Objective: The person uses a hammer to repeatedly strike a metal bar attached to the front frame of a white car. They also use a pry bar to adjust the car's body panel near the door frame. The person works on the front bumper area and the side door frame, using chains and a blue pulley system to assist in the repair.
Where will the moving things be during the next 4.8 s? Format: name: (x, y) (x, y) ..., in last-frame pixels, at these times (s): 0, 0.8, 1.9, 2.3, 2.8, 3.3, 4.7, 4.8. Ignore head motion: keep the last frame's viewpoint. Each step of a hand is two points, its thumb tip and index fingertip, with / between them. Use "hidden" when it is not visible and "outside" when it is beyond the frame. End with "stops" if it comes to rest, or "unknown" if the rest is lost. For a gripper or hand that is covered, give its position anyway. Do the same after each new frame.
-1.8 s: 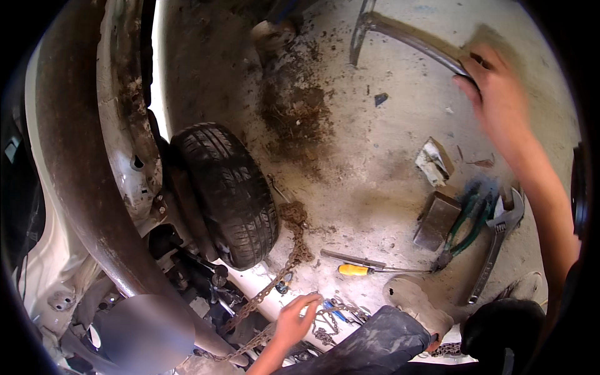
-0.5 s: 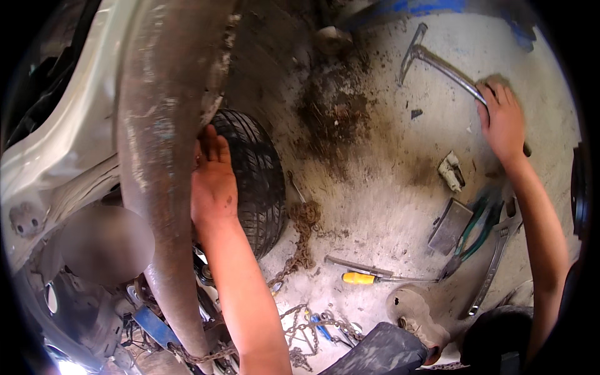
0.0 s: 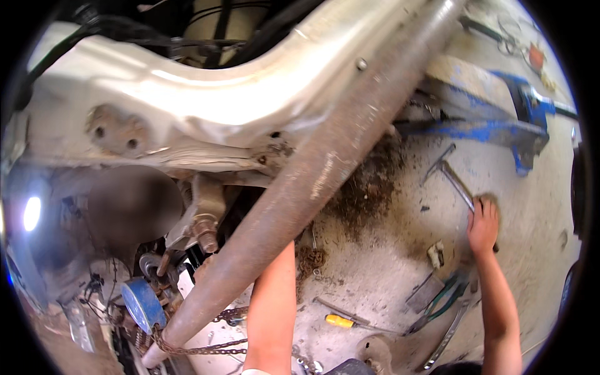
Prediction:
left hand: (282, 168)/(291, 157) (293, 177)/(262, 176) (277, 176)/(259, 168) (297, 179)/(287, 176) (253, 178)/(243, 173) (271, 179)/(259, 177) (312, 178)/(313, 178) (314, 179)/(314, 178)

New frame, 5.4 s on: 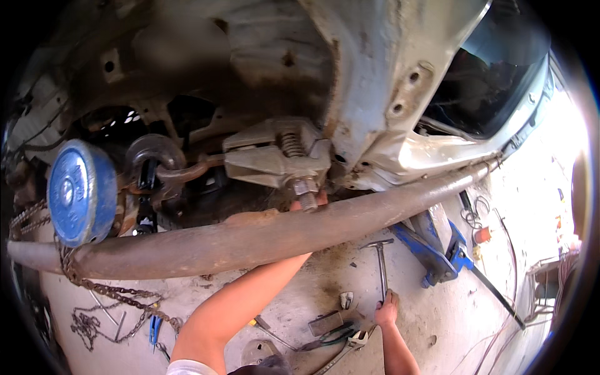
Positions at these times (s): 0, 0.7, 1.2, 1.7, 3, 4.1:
steel pick hammer: (383, 276) (383, 276) (383, 276) (382, 276) (376, 300) (375, 309)
thin hoist hand chain: (103, 317) (103, 317) (103, 317) (103, 317) (103, 317) (127, 280)
left hand: (314, 192)/(316, 186) (312, 174)/(300, 161) (305, 175)/(297, 167) (322, 263)/(321, 257) (249, 339)/(246, 334) (101, 283)/(103, 277)
right hand: (379, 304)/(391, 290) (370, 307)/(388, 293) (369, 308)/(388, 294) (373, 302)/(385, 294) (384, 314)/(384, 324) (345, 307)/(353, 304)

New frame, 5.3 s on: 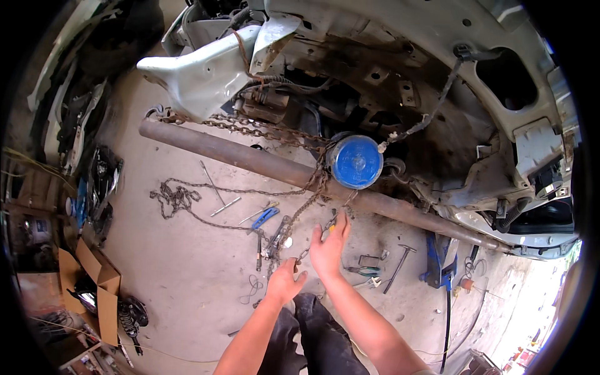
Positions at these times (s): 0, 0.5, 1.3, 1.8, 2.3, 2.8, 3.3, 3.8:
thin hoist hand chain: (248, 211) (248, 211) (240, 197) (254, 179) (188, 170) (226, 180) (227, 187) (226, 202)
left hand: (306, 275)/(297, 267) (265, 278)/(265, 268) (249, 185)/(248, 197) (253, 179)/(245, 177) (139, 188)/(135, 188) (73, 201)/(66, 203) (202, 178)/(204, 190) (77, 209)/(77, 206)
right hand: (316, 225)/(331, 212) (287, 199)/(284, 207) (210, 199)/(198, 202) (205, 176)/(204, 177) (117, 187)/(123, 187) (252, 177)/(241, 158) (79, 204)/(82, 208) (243, 198)/(238, 182)

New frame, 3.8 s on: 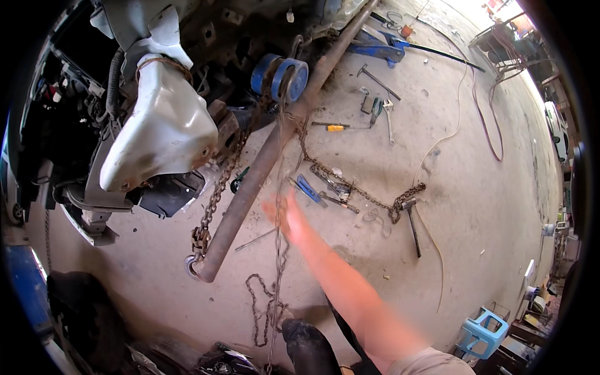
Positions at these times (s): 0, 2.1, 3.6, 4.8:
thin hoist hand chain: (280, 239) (253, 187) (268, 192) (255, 213)
left hand: outside (257, 292)/(254, 292) (266, 283)/(264, 280) (273, 259)/(273, 264)
right hand: (290, 195)/(271, 202) (274, 211)/(266, 217) (286, 183)/(288, 183) (286, 257)/(286, 257)

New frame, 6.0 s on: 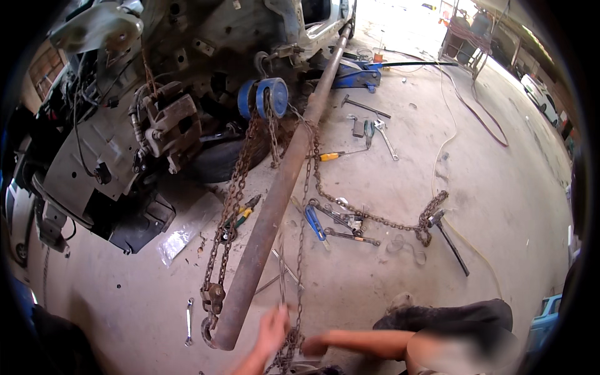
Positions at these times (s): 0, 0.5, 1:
thin hoist hand chain: (283, 281) (271, 254) (267, 283)
left hand: (269, 307)/(278, 311) (260, 355)/(264, 357) (256, 299)/(257, 287)
right hand: (300, 355)/(305, 351) (260, 180)/(260, 189) (272, 341)/(278, 346)

